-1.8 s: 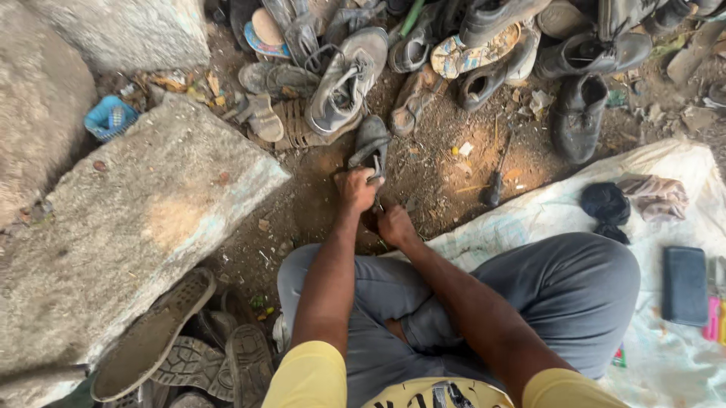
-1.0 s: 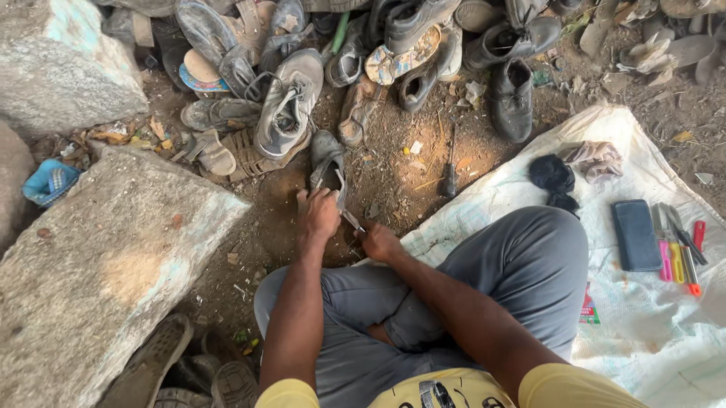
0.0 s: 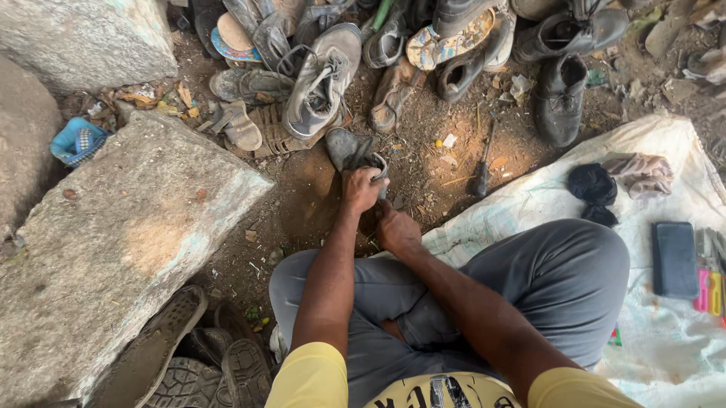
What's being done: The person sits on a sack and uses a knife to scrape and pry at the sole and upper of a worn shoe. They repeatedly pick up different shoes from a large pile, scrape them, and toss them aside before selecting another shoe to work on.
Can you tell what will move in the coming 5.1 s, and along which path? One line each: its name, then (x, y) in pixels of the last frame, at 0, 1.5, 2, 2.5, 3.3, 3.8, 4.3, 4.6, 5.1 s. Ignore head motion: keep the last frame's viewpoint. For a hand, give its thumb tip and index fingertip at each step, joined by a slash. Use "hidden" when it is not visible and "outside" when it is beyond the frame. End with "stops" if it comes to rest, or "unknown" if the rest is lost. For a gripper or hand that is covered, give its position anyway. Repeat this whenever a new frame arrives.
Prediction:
knife with blue handle: (383, 204) (385, 215) (381, 210) (376, 209) (383, 200) (375, 209) (374, 224) (376, 215) (372, 200)
small worn grey shoe with brown sole: (354, 156) (342, 190) (342, 190) (340, 187) (351, 178) (347, 187) (350, 191) (350, 187) (350, 185)
left hand: (387, 180)/(379, 172) (373, 177)/(363, 171) (368, 173)/(362, 171) (364, 169)/(357, 171) (370, 182)/(353, 170) (358, 175)/(348, 170) (359, 172)/(348, 172) (355, 170)/(349, 168) (357, 169)/(349, 167)
right hand: (385, 218)/(387, 206) (386, 221)/(400, 200) (382, 221)/(389, 206) (377, 221)/(384, 207) (385, 208)/(383, 192) (384, 219)/(388, 212) (381, 236)/(387, 218) (378, 228)/(383, 213) (371, 209)/(376, 193)

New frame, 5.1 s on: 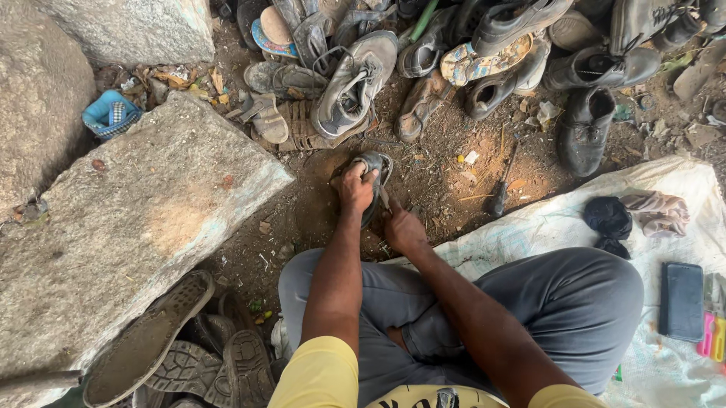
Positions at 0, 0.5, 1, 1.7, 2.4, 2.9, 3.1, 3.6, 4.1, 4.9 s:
knife with blue handle: (387, 202) (378, 218) (394, 205) (388, 215) (387, 259) (407, 231) (415, 227) (408, 202) (405, 196) (385, 204)
small worn grey shoe with brown sole: (365, 184) (362, 182) (361, 178) (361, 166) (359, 172) (372, 172) (368, 174) (345, 194) (349, 191) (349, 177)
left hand: (375, 169)/(367, 166) (371, 165)/(361, 160) (375, 163)/(349, 155) (384, 173)/(355, 154) (379, 161)/(347, 158) (373, 169)/(341, 149) (376, 200)/(409, 171) (375, 191)/(369, 167) (382, 180)/(374, 169) (375, 168)/(368, 153)
right hand: (385, 211)/(391, 195) (378, 231)/(381, 219) (394, 214)/(411, 221) (387, 230)/(390, 228) (392, 261)/(394, 252) (413, 243)/(422, 245) (426, 240)/(423, 233) (410, 211)/(417, 200) (408, 205)/(409, 197) (387, 228)/(393, 214)

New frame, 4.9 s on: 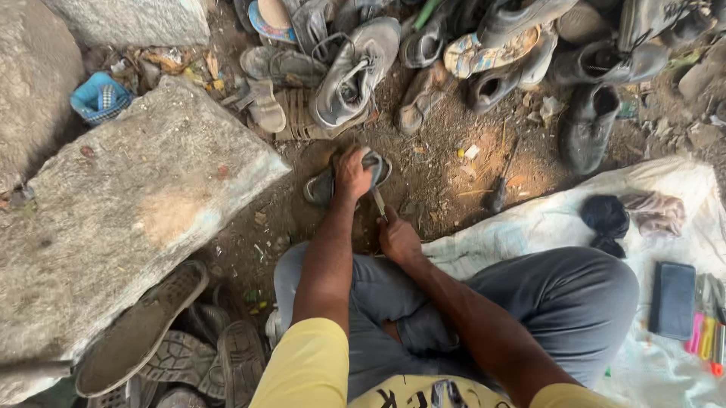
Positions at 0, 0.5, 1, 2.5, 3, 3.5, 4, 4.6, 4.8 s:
knife with blue handle: (381, 206) (403, 210) (392, 205) (394, 214) (392, 213) (394, 221) (392, 227) (385, 254) (393, 249)
small worn grey shoe with brown sole: (346, 178) (357, 187) (358, 187) (368, 195) (367, 194) (371, 191) (367, 196) (366, 196) (367, 191)
left hand: (372, 170)/(366, 154) (358, 159)/(348, 153) (361, 160)/(349, 154) (377, 176)/(379, 169) (375, 173)/(382, 163) (379, 172)/(382, 159) (377, 171)/(380, 159) (375, 167)/(376, 151) (379, 156)/(365, 157)
right hand: (382, 230)/(388, 216) (405, 229)/(413, 218) (395, 212)/(400, 206) (394, 220)/(394, 203) (392, 219)/(395, 209) (391, 229)/(389, 220) (395, 232)/(395, 224) (393, 267)/(390, 256) (402, 261)/(400, 246)

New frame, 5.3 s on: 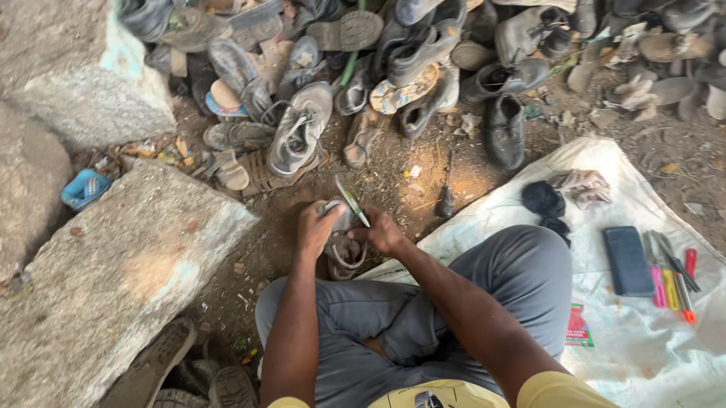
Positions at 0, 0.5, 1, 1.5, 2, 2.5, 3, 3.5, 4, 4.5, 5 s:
knife with blue handle: (357, 210) (381, 203) (384, 233) (455, 180) (661, 84) (441, 135) (421, 125) (523, 114) (523, 101) (420, 115) (457, 162)
small worn grey shoe with brown sole: (344, 238) (356, 228) (316, 223) (327, 210) (345, 212) (221, 315) hidden hidden hidden hidden hidden
cut-off grey shoe upper: hidden hidden (365, 251) (426, 202) (605, 120) hidden hidden hidden hidden hidden hidden
black lace-up shoe: (505, 131) (505, 131) (505, 131) (505, 131) (505, 131) (505, 131) (505, 131) (507, 117) (498, 119) (325, 155) (332, 141)
dusty grey slip-on shoe: (423, 53) (423, 53) (423, 53) (423, 53) (423, 53) (423, 53) (423, 53) (423, 53) (369, 83) (226, 139) (234, 106)
left hand: (343, 204)/(339, 203) (338, 217)/(326, 216) (311, 217)/(295, 214) (314, 205)/(308, 206) (339, 200)/(338, 205) (217, 325)/(205, 302) (231, 323)/(203, 309) (419, 98)/(402, 64) (355, 115)/(341, 117) (265, 163)/(246, 155) (370, 173)/(349, 162)
right hand: (347, 232)/(351, 208) (368, 218)/(375, 200) (382, 258)/(383, 243) (440, 205)/(442, 200) (616, 91)/(624, 88) (427, 159)/(432, 157) (431, 146)/(432, 138) (512, 131)/(525, 130) (500, 119)/(503, 128) (426, 133)/(429, 130) (476, 100)/(485, 88)

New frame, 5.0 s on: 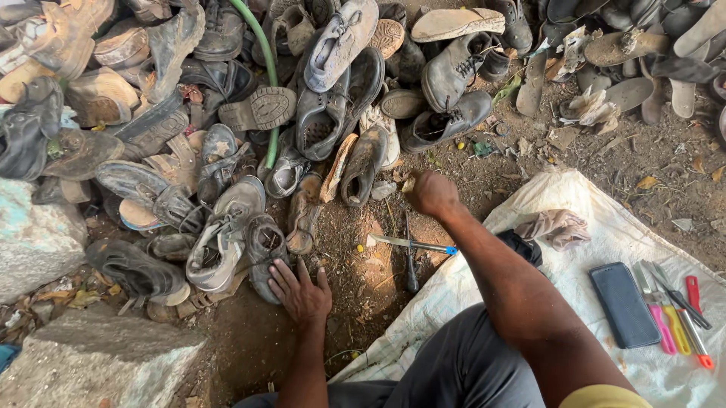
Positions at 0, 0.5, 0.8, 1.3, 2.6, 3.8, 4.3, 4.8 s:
dusty black derby shoe: (447, 121) (447, 121) (447, 121) (444, 130) hidden (203, 331) stops
grey lace-up work shoe: (455, 70) (440, 70) (242, 180) (180, 223) stops
cream-soled shoe: (457, 24) (457, 24) (457, 24) (457, 24) (457, 24) (221, 191) (214, 262) (214, 262)
black shoe with thick tread: hidden hidden (433, 65) (433, 65) (374, 122) hidden (305, 209) (305, 209)
black leather shoe with loose laces: (492, 61) (492, 61) (492, 61) (492, 61) hidden (250, 161) (189, 253) (189, 253)
left hand: (322, 270)/(298, 259) (317, 271)/(297, 263) (315, 274)/(295, 266) (315, 272)/(295, 265) (311, 280)/(289, 275) (315, 276)/(296, 270) (310, 284)/(288, 278) (308, 287)/(285, 283)
right hand: (417, 170)/(424, 153) (416, 97)/(423, 100) (330, 207)/(308, 181) (430, 142)/(416, 117) (411, 160)/(407, 162) (353, 137)/(338, 115) unknown

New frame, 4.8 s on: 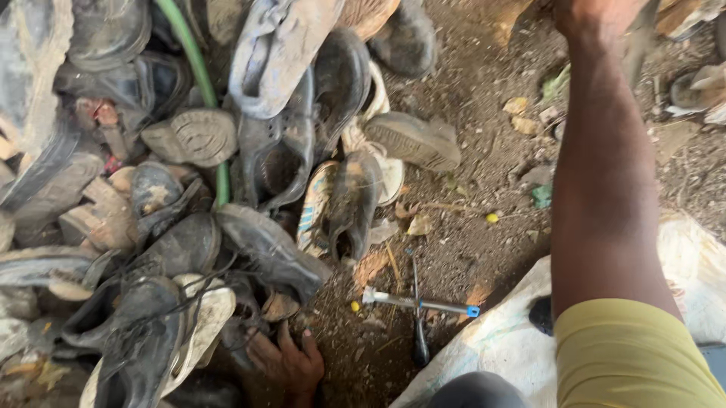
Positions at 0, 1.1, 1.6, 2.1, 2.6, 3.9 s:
black leather shoe with loose laces: (138, 346) (138, 346) (138, 346) (189, 301) (218, 287) (251, 247)
pale lavender canvas shoe: (284, 53) (287, 57) (192, 289) hidden hidden hidden
dark perforated clog: (276, 153) (261, 161) (159, 263) hidden hidden hidden
black slip-on shoe: (339, 88) (359, 113) (241, 207) hidden hidden hidden
tan worn sneaker: (369, 15) (367, 53) (218, 164) (289, 175) stops
grey shoe with treaded sole: (404, 39) (404, 39) (404, 39) (404, 39) (393, 33) (297, 266)
small brown-soled shoe: (412, 141) (412, 141) (412, 141) (412, 141) (412, 141) (416, 165)
left hand: (305, 332)/(282, 325) (327, 325)/(299, 309) (311, 335)/(296, 321) (208, 326)/(150, 307) (221, 291)/(168, 280) (209, 318)/(178, 296)
right hand: (535, 15)/outside (349, 66)/(340, 44) (295, 233)/(262, 201) (318, 144)/(322, 121) (373, 33)/(381, 8) (408, 187)/(412, 145)

